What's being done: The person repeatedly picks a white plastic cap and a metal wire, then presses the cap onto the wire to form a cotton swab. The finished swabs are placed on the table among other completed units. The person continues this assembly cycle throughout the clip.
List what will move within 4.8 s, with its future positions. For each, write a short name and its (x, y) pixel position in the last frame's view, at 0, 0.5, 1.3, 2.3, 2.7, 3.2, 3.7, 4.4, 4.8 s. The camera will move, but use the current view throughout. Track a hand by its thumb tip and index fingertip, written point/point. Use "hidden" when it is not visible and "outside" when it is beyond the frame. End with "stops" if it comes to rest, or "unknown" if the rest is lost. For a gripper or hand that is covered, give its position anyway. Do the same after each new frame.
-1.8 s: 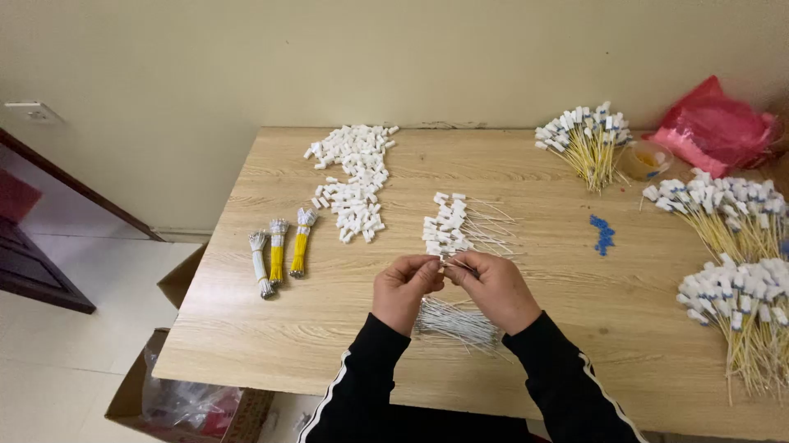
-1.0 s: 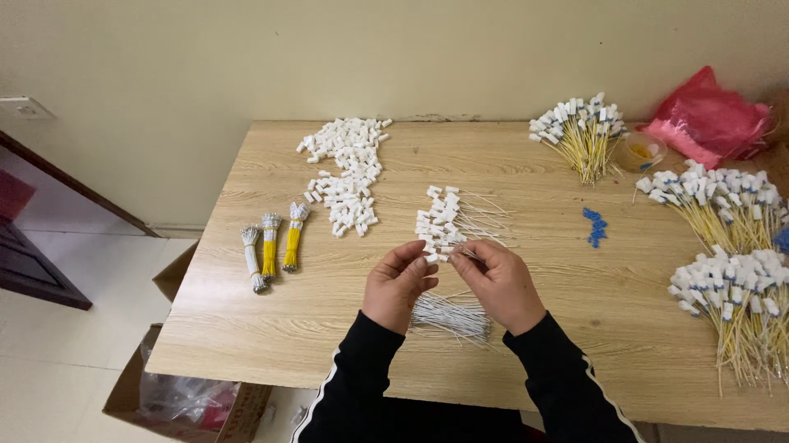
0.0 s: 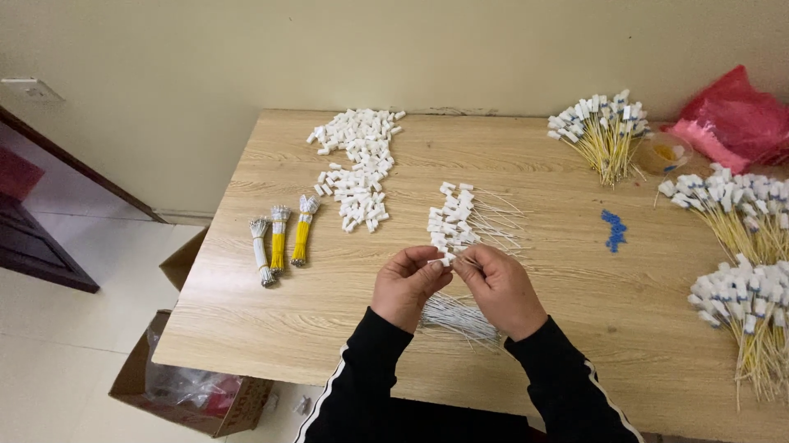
white plastic cap: hidden hidden (427, 245) (441, 262) (442, 258) (439, 255) (450, 251) hidden hidden
white plastic cap: hidden hidden hidden hidden hidden hidden hidden (370, 240) (435, 260)
small bunch of thin white wires: (469, 261) (466, 247) (460, 245) (467, 260) (467, 256) (457, 255) (462, 241) (463, 249) (462, 261)
left hand: (441, 265)/(436, 251) (396, 240)/(380, 228) (429, 251)/(426, 237) (432, 265)/(436, 253) (433, 260)/(437, 252) (429, 258)/(434, 250) (417, 230)/(402, 220) (379, 243)/(379, 235) (433, 262)/(432, 252)
right hand: (456, 260)/(460, 268) (457, 249)/(455, 249) (450, 250)/(448, 244) (454, 262)/(455, 268) (459, 262)/(457, 262) (449, 258)/(448, 261) (450, 243)/(452, 240) (453, 249)/(454, 249) (449, 264)/(447, 262)

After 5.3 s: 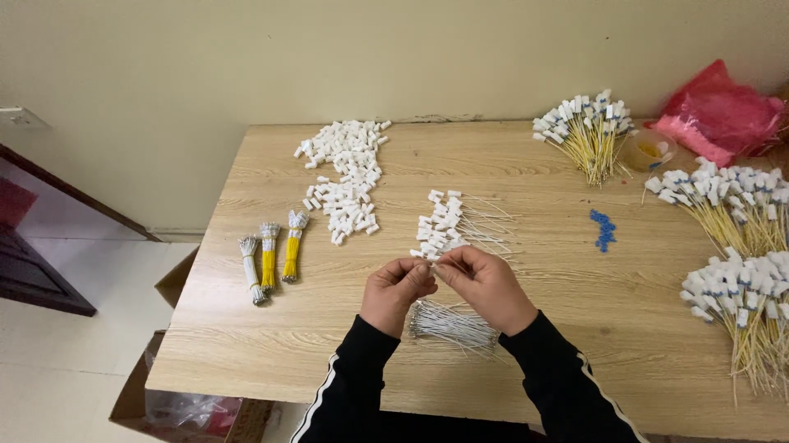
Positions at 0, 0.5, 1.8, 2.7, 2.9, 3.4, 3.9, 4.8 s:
white plastic cap: hidden hidden hidden hidden hidden (391, 270) (416, 271) (430, 280)
handful of white plastic caps: (353, 226) (353, 226) (353, 226) (355, 238) (357, 259) stops
left hand: (424, 268)/(426, 266) (412, 265)/(416, 260) (416, 259)/(419, 258) (378, 258)/(373, 238) (380, 281)/(377, 260) (397, 274)/(394, 266) (408, 275)/(416, 261) (418, 282)/(424, 274)
right hand: (439, 268)/(437, 264) (447, 270)/(447, 264) (436, 268)/(438, 269) (437, 252)/(435, 254) (438, 261)/(440, 255) (431, 267)/(427, 260) (439, 272)/(437, 275) (443, 280)/(438, 278)

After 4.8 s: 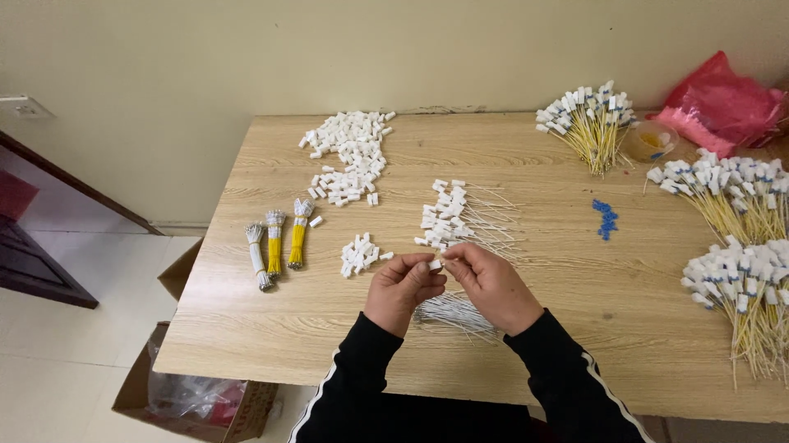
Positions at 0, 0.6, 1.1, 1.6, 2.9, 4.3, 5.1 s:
white plastic cap: (435, 265) (439, 258) (447, 249) hidden hidden hidden hidden
white plastic cap: hidden hidden hidden hidden (438, 268) (431, 253) (426, 257)
small bunch of thin white wires: (454, 260) (453, 257) (460, 243) hidden hidden hidden hidden
small bunch of thin white wires: hidden hidden hidden (445, 296) (476, 244) (461, 252) (461, 250)
left hand: (424, 266)/(430, 258) (431, 258)/(436, 253) (383, 271)/(378, 255) (386, 265)/(382, 251) (439, 275)/(441, 265) (430, 255)/(430, 246) (417, 254)/(428, 243)
right hand: (449, 262)/(444, 260) (450, 257)/(451, 260) (452, 248)/(450, 239) (442, 301)/(451, 296) (467, 251)/(470, 243) (448, 255)/(446, 249) (450, 256)/(449, 254)

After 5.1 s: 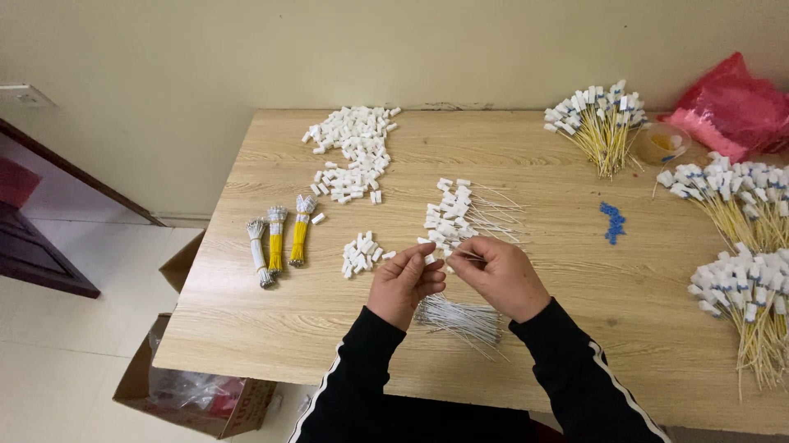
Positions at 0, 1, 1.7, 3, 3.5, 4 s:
white plastic cap: (429, 260) (414, 250) (420, 252) (449, 248) hidden hidden
small bunch of thin white wires: (466, 255) (461, 257) (454, 255) (459, 244) (460, 231) (459, 259)
left hand: (421, 256)/(432, 245) (418, 253)/(419, 245) (425, 256)/(418, 244) (403, 255)/(391, 236) (387, 265)/(380, 258) (393, 262)/(393, 255)
right hand: (454, 261)/(453, 258) (449, 262)/(450, 260) (447, 259)/(446, 259) (452, 246)/(452, 244) (453, 240)/(450, 226) (446, 265)/(443, 258)

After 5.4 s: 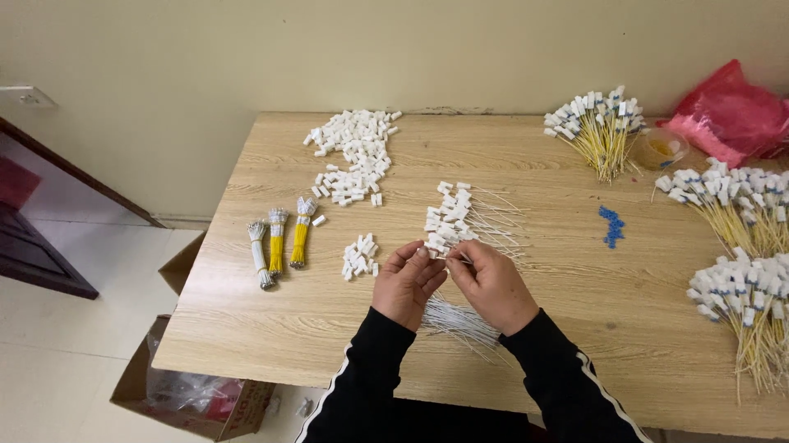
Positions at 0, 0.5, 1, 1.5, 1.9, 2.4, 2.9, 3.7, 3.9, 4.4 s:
white plastic cap: (423, 252) (427, 253) (448, 252) hidden hidden hidden hidden hidden hidden hidden
left hand: (423, 251)/(422, 245) (431, 251)/(427, 248) (385, 272)/(372, 263) (379, 276)/(380, 268) (424, 266)/(426, 256) (435, 260)/(435, 257) (421, 257)/(424, 247) (425, 262)/(423, 242) (421, 257)/(420, 239) (429, 259)/(422, 250)

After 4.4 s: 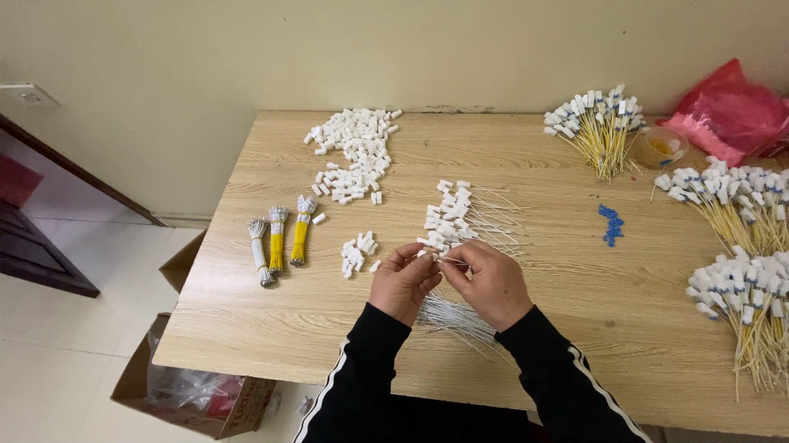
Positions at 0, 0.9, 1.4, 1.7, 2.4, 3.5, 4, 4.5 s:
white plastic cap: (423, 253) (443, 252) hidden hidden hidden hidden hidden hidden
white plastic cap: hidden hidden (389, 267) (425, 258) (430, 257) (445, 248) hidden hidden
small bunch of thin white wires: (452, 261) (459, 249) (456, 246) (451, 254) (457, 262) (460, 246) hidden hidden
small bunch of thin white wires: hidden hidden hidden hidden hidden hidden (442, 305) (447, 282)
left hand: (429, 257)/(422, 247) (409, 263)/(396, 247) (391, 272)/(390, 262) (422, 263)/(420, 249) (421, 259)/(427, 248) (415, 254)/(410, 240) (377, 254)/(368, 238) (406, 283)/(404, 261)
right hand: (445, 264)/(448, 263) (455, 252)/(455, 254) (455, 247)/(452, 241) (449, 257)/(441, 252) (448, 263)/(448, 265) (451, 247)/(450, 247) (440, 319)/(446, 299) (452, 289)/(450, 284)

